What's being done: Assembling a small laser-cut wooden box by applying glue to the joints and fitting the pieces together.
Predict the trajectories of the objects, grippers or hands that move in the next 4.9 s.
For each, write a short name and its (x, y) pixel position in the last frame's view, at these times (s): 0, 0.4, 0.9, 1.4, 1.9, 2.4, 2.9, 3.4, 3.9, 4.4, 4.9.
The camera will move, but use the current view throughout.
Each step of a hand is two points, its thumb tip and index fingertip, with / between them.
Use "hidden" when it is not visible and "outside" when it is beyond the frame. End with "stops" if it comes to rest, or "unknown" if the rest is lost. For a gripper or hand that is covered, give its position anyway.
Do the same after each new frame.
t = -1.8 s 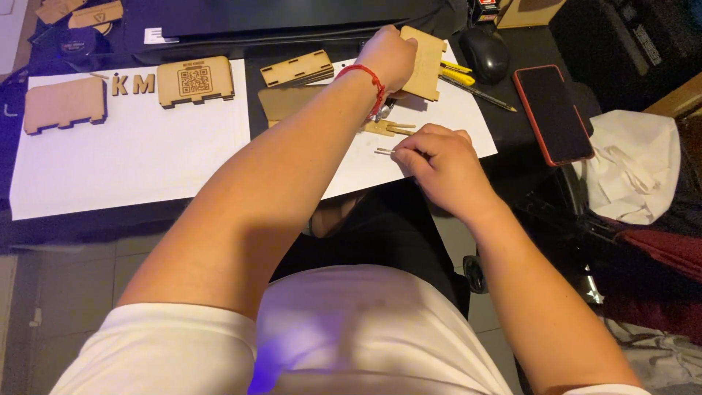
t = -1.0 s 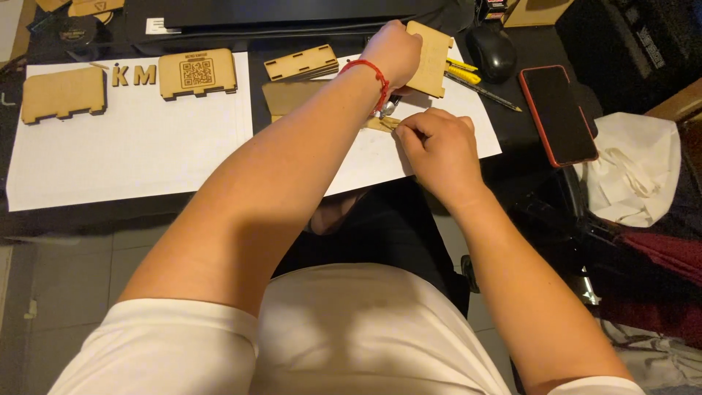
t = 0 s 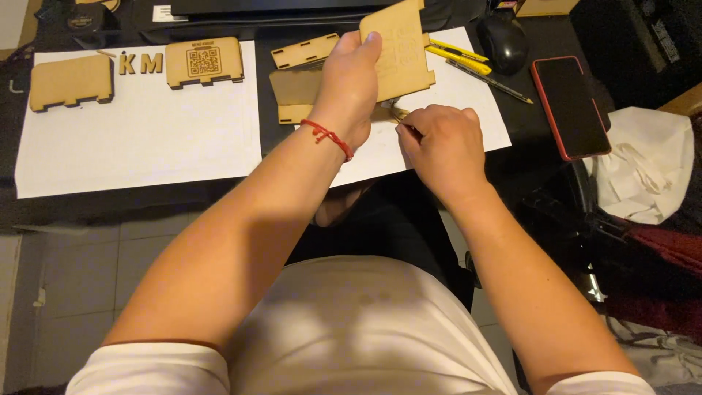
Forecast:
wooden panel engraved KM 656: (395, 49) (400, 57) (398, 61) (397, 63) (397, 63) (403, 65) (419, 80) (426, 89) (432, 95) (436, 88) (439, 97)
small wooden glue applicator stick: (404, 123) (399, 119) (398, 118) (395, 119) (404, 114) (474, 146) (463, 155) (460, 154) (458, 164) (461, 183) (472, 177)
left hand: (373, 35)/(386, 38) (380, 38)/(391, 39) (379, 44)/(392, 46) (379, 44)/(391, 46) (377, 44)/(391, 49) (383, 48)/(395, 54) (396, 46)/(406, 49) (399, 52)/(411, 59) (405, 56)/(416, 60) (405, 53)/(420, 51) (409, 57)/(423, 53)
right hand: (405, 125)/(415, 140) (404, 126)/(416, 143) (401, 128)/(411, 142) (398, 127)/(399, 128) (410, 124)/(407, 129) (483, 148)/(482, 159) (477, 158)/(474, 151) (482, 157)/(468, 156) (483, 163)/(468, 168) (480, 182)/(474, 184) (489, 176)/(483, 177)

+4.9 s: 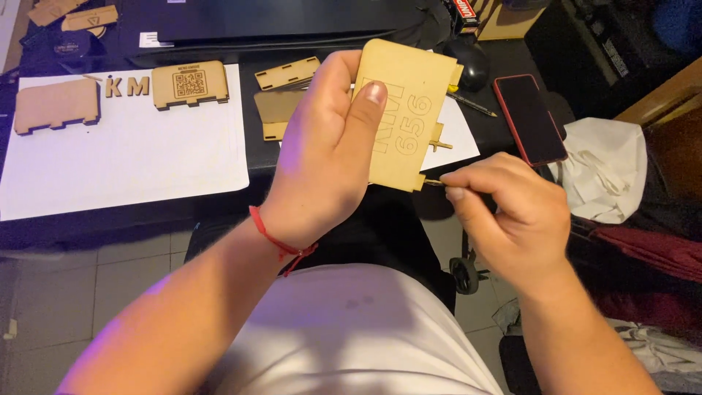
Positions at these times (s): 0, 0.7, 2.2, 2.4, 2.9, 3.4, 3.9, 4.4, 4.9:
wooden panel engraved KM 656: (404, 114) (418, 59) (402, 68) (402, 68) (403, 69) (402, 66) (418, 50) (398, 83) (400, 82)
small wooden glue applicator stick: (440, 183) (390, 132) (380, 128) (380, 128) (382, 129) (411, 117) (496, 95) (445, 152) (439, 161)
left hand: (375, 82)/(389, 77) (400, 72)/(398, 50) (384, 77)/(384, 65) (382, 77)/(383, 64) (382, 78)/(384, 62) (382, 57)/(386, 58) (397, 30)/(409, 29) (370, 53)/(386, 51) (370, 53)/(386, 51)
right hand: (454, 182)/(449, 184) (399, 135)/(394, 131) (388, 131)/(386, 129) (388, 131)/(386, 129) (390, 129)/(386, 130) (419, 123)/(417, 121) (511, 97)/(510, 98) (459, 155)/(458, 157) (456, 162)/(456, 162)

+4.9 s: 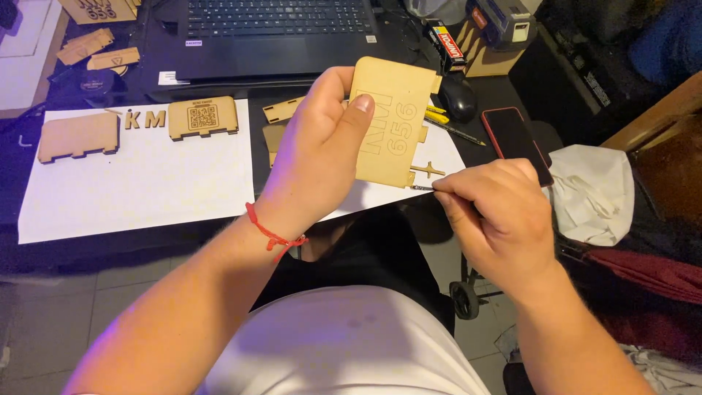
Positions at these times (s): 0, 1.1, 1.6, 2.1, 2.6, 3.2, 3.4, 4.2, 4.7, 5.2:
wooden panel engraved KM 656: (391, 122) (394, 140) (387, 173) (371, 225) (372, 224) (376, 231) (377, 232) (375, 234) (372, 231) (365, 229)
small wooden glue applicator stick: (428, 189) (453, 189) (494, 193) (464, 202) (444, 216) (460, 211) (453, 209) (456, 208) (443, 226) (454, 201)
left hand: (364, 99)/(378, 96) (370, 114)/(386, 109) (335, 173)/(366, 177) (331, 249)/(339, 230) (344, 247)/(335, 249) (348, 250)/(333, 250) (349, 251)/(334, 249) (347, 250)/(328, 247) (345, 249)/(326, 246) (336, 239)/(316, 233)
right hand: (442, 190)/(442, 190) (459, 191)/(452, 195) (504, 199)/(499, 197) (479, 211)/(475, 204) (459, 224)/(454, 219) (470, 221)/(471, 216) (465, 217)/(467, 213) (469, 214)/(467, 213) (456, 227)/(455, 222) (462, 203)/(460, 198)

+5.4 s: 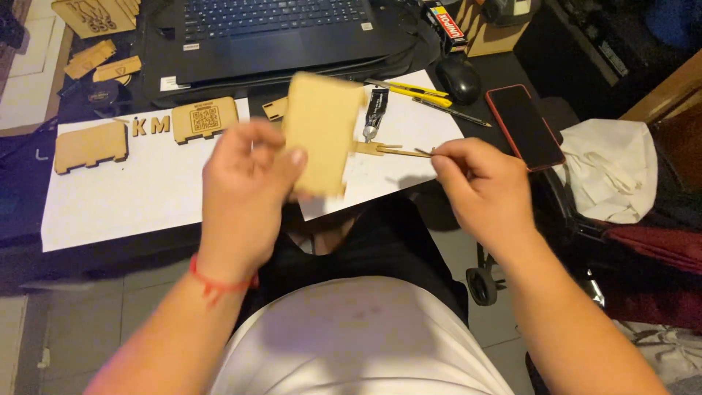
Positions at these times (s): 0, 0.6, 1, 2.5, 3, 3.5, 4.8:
wooden panel engraved KM 656: (321, 135) (312, 75) (414, 73) (406, 99) (407, 97) (407, 83) (398, 98)
small wooden glue applicator stick: (428, 153) (378, 144) (380, 145) (378, 147) (378, 146) (391, 136) (438, 136)
left hand: (303, 154)/(281, 145) (298, 92)/(282, 81) (381, 81)/(405, 68) (379, 101)/(401, 93) (378, 95)/(401, 89) (376, 88)/(400, 78) (353, 124)/(371, 116)
right hand: (441, 157)/(435, 158) (382, 147)/(383, 147) (387, 149)/(386, 148) (383, 149)/(382, 147) (385, 147)/(382, 148) (398, 139)/(395, 139) (448, 131)/(441, 135)

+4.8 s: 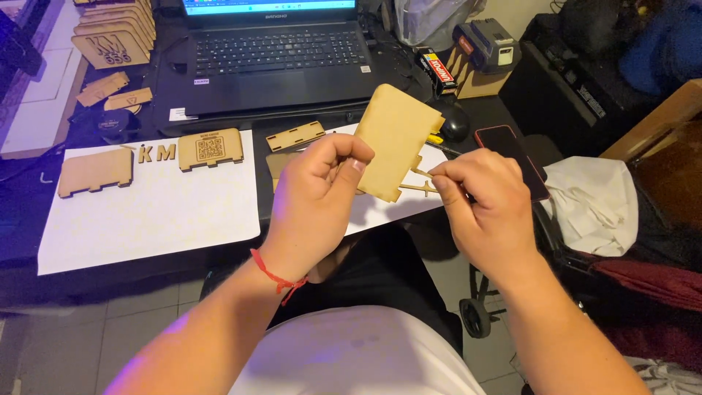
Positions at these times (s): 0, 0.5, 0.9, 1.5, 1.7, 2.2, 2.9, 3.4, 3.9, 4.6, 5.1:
wooden panel engraved KM 656: (393, 142) (393, 150) (384, 148) (389, 146) (391, 147) (392, 149) (391, 151) (391, 153) (392, 155) (390, 157) (390, 163)
small wooden glue applicator stick: (429, 176) (436, 164) (446, 174) (411, 205) (414, 200) (408, 211) (408, 211) (411, 209) (413, 208) (422, 197) (430, 187)
left hand: (351, 163)/(368, 157) (350, 169)/(364, 163) (352, 166)/(363, 158) (351, 165)/(364, 156) (351, 166)/(365, 158) (354, 167)/(369, 160) (356, 171)/(371, 163) (357, 171)/(371, 163) (357, 173)/(372, 166) (357, 175)/(371, 168) (354, 182)/(370, 176)
right hand: (438, 172)/(432, 175) (447, 165)/(441, 165) (457, 176)/(452, 175) (421, 203)/(417, 205) (424, 201)/(419, 206) (418, 211)/(418, 217) (417, 212)/(419, 215) (418, 214)/(422, 216) (423, 211)/(423, 214) (431, 203)/(431, 210) (441, 189)/(439, 197)

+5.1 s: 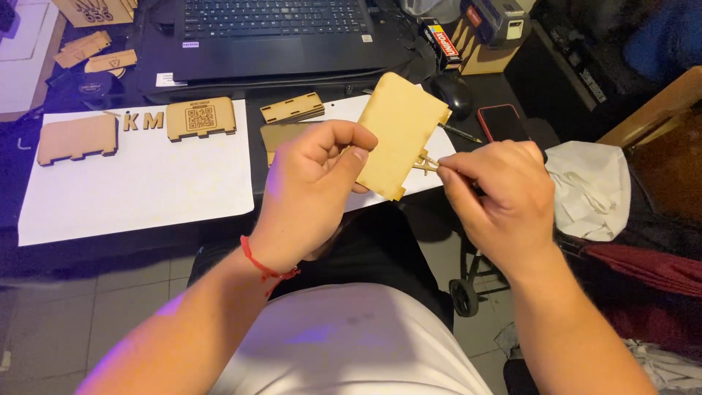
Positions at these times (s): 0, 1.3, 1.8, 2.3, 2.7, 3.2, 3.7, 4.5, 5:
wooden panel engraved KM 656: (396, 135) (406, 163) (403, 160) (385, 137) (386, 144) (392, 161) (384, 187) (392, 76) (389, 99)
small wooden glue applicator stick: (435, 162) (431, 183) (445, 172) (456, 190) (422, 195) (455, 152) (498, 146) (381, 156) (373, 158)
left hand: (357, 154)/(374, 148) (376, 175)/(380, 166) (371, 174)/(374, 165) (355, 163)/(357, 156) (359, 169)/(360, 162) (363, 183)/(363, 172) (328, 196)/(365, 171) (381, 60)/(384, 68) (371, 93)/(381, 103)
right hand: (447, 165)/(445, 172) (434, 183)/(439, 186) (446, 182)/(449, 180) (466, 194)/(463, 192) (437, 197)/(436, 193) (469, 153)/(467, 156) (507, 156)/(507, 152) (385, 159)/(387, 160) (377, 160)/(377, 162)

